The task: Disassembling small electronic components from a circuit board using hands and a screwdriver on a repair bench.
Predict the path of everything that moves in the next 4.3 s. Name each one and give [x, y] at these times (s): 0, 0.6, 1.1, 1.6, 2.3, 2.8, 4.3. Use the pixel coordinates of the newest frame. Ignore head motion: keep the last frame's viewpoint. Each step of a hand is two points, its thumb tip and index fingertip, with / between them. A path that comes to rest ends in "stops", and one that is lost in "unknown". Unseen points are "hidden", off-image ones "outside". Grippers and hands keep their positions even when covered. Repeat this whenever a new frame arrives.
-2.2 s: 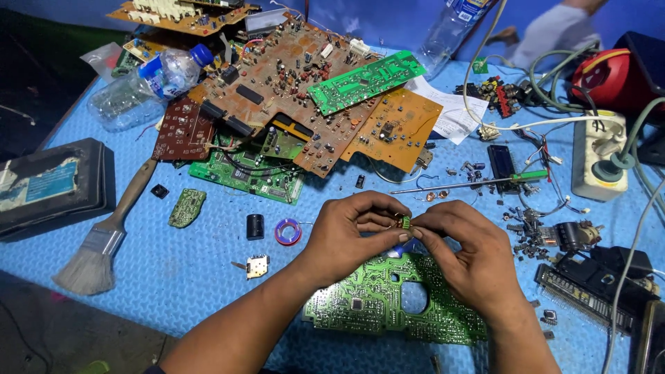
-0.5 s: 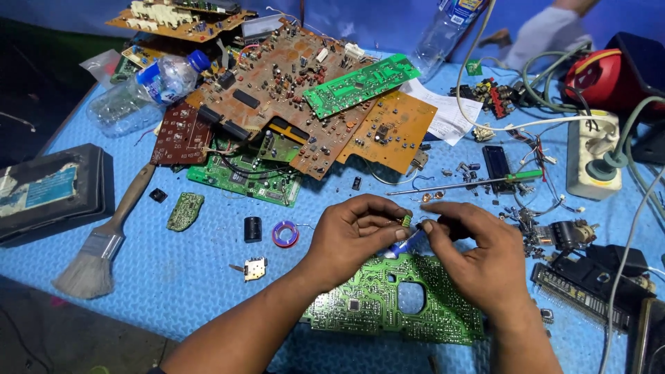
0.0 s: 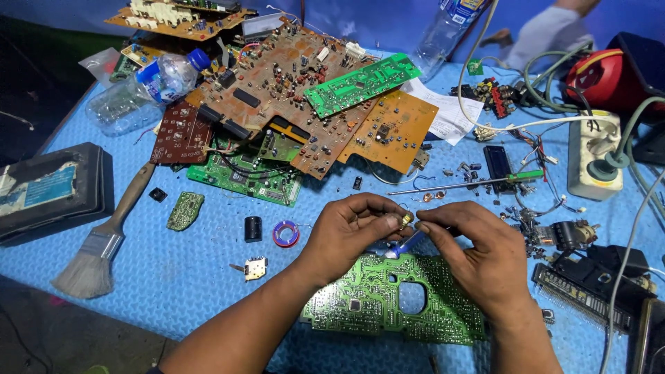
left hand: [395, 223]/[401, 213] [390, 215]/[389, 205] [391, 218]/[390, 205] [396, 223]/[397, 207] [397, 225]/[398, 206] [401, 229]/[404, 211] [401, 226]/[406, 206]

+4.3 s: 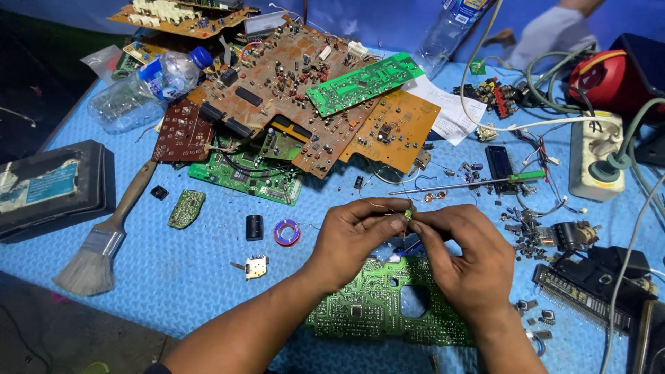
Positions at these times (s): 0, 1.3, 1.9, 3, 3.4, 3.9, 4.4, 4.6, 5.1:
small green toroid coil with copper wire: [407, 214] [404, 214] [397, 207] [402, 214] [404, 217] [408, 251] [387, 211] [384, 208] [399, 222]
left hand: [402, 226]/[407, 206] [396, 220]/[405, 204] [389, 210]/[400, 195] [395, 214]/[407, 202] [397, 215]/[412, 209] [414, 255]/[419, 251] [388, 210]/[399, 206] [384, 203]/[396, 203] [398, 224]/[406, 224]
right hand: [417, 225]/[418, 219] [415, 231]/[414, 215] [425, 229]/[425, 227] [408, 239]/[410, 221] [406, 232]/[409, 222] [426, 229]/[422, 225] [485, 207]/[503, 179] [464, 213]/[465, 195] [431, 239]/[405, 214]

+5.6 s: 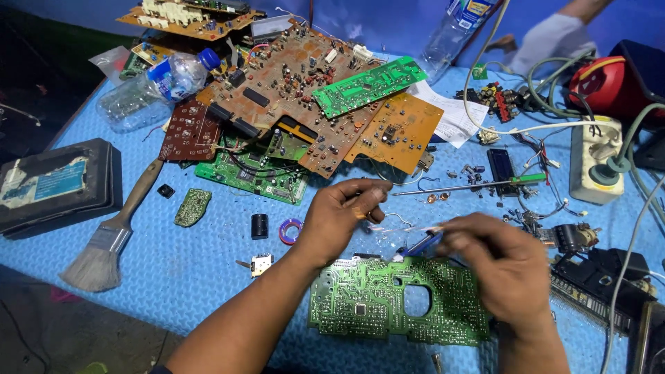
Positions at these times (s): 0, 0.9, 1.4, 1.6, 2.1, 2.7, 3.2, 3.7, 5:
small green toroid coil with copper wire: [376, 199] [357, 168] [344, 165] [362, 174] [403, 209] [404, 208] [408, 212] [407, 208] [408, 214]
left hand: [380, 194]/[389, 187] [360, 180]/[358, 153] [351, 176]/[343, 153] [368, 187]/[363, 164] [403, 220]/[407, 197] [402, 222]/[405, 197] [406, 227]/[411, 203] stops
right hand: [455, 239]/[445, 230] [533, 232]/[571, 215] [448, 223]/[473, 193] [434, 225]/[441, 207] [420, 212]/[421, 201] [426, 214]/[429, 208] [430, 217]/[429, 216] [432, 220]/[425, 207] [424, 223]/[431, 203]

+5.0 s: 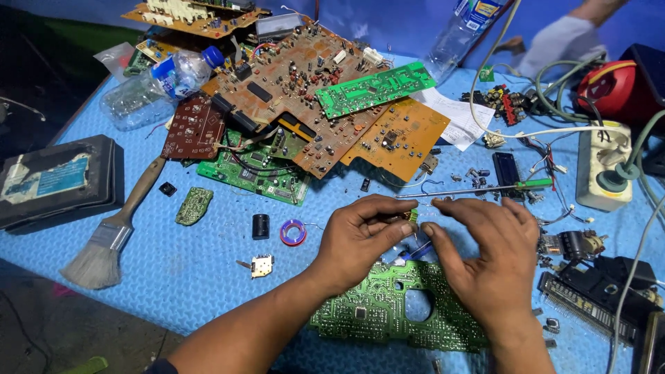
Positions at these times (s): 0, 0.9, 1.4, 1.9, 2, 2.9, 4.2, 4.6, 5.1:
small green toroid coil with copper wire: [412, 217] [404, 204] [410, 212] [416, 217] [411, 214] [424, 237] [426, 209] [408, 204] [392, 198]
left hand: [410, 230]/[412, 206] [402, 220]/[403, 195] [407, 229]/[411, 202] [409, 234]/[412, 207] [407, 229]/[408, 205] [423, 248]/[434, 228] [426, 219]/[438, 203] [407, 211]/[419, 201] [393, 203]/[408, 206]
right hand: [428, 227]/[436, 207] [445, 221]/[443, 212] [436, 221]/[436, 213] [426, 225]/[423, 223] [427, 226]/[426, 221] [452, 243]/[445, 240] [510, 198]/[498, 194] [422, 208]/[420, 185] [445, 176]/[448, 137]

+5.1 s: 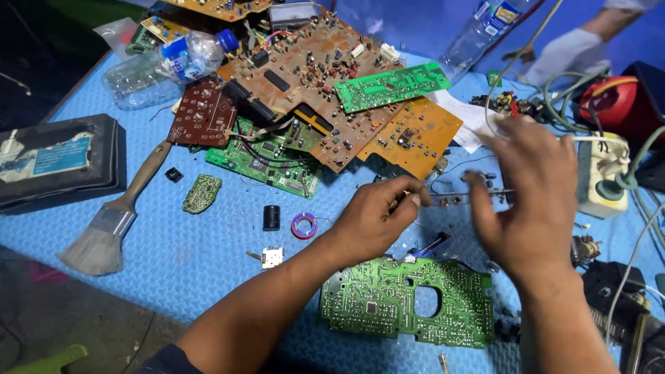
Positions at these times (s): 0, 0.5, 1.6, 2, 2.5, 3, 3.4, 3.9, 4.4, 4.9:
small green toroid coil with copper wire: [414, 194] [418, 200] [414, 186] [434, 200] [439, 205] [438, 203] [436, 205] [436, 199] [442, 206] [446, 210]
left hand: [415, 199]/[428, 203] [422, 203]/[426, 216] [414, 191]/[415, 181] [427, 206]/[432, 188] [437, 214]/[444, 185] [436, 214]/[439, 191] [435, 216]/[440, 194] [434, 210]/[434, 187] [439, 217]/[441, 196] [440, 220]/[441, 201]
right hand: [471, 176]/[479, 138] [497, 148]/[514, 146] [459, 206]/[471, 198] [444, 209]/[444, 203] [450, 213]/[448, 207] [454, 214]/[453, 208] [442, 212]/[443, 205] [452, 211]/[451, 208] [458, 211]/[455, 211] [457, 212]/[455, 214]

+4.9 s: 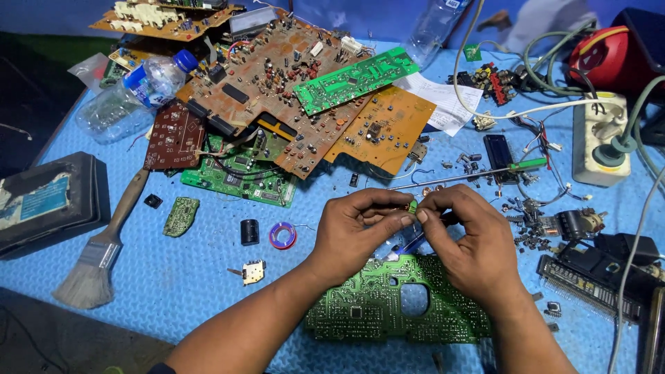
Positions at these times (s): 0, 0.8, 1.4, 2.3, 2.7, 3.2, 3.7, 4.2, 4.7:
small green toroid coil with copper wire: [412, 207] [407, 202] [412, 209] [401, 195] [409, 207] [410, 207] [411, 205] [410, 204] [397, 196]
left hand: [408, 218]/[407, 198] [403, 213]/[401, 193] [405, 223]/[406, 201] [395, 207]/[397, 191] [402, 215]/[406, 194] [404, 215]/[405, 196] [402, 214]/[403, 198] [401, 207]/[404, 197] [388, 193]/[389, 190]
right hand: [424, 208]/[423, 211] [420, 207]/[417, 204] [425, 214]/[441, 205] [418, 215]/[422, 211] [418, 212]/[417, 212] [418, 211]/[417, 212] [414, 212]/[411, 210] [417, 209]/[418, 208] [417, 215]/[408, 211]

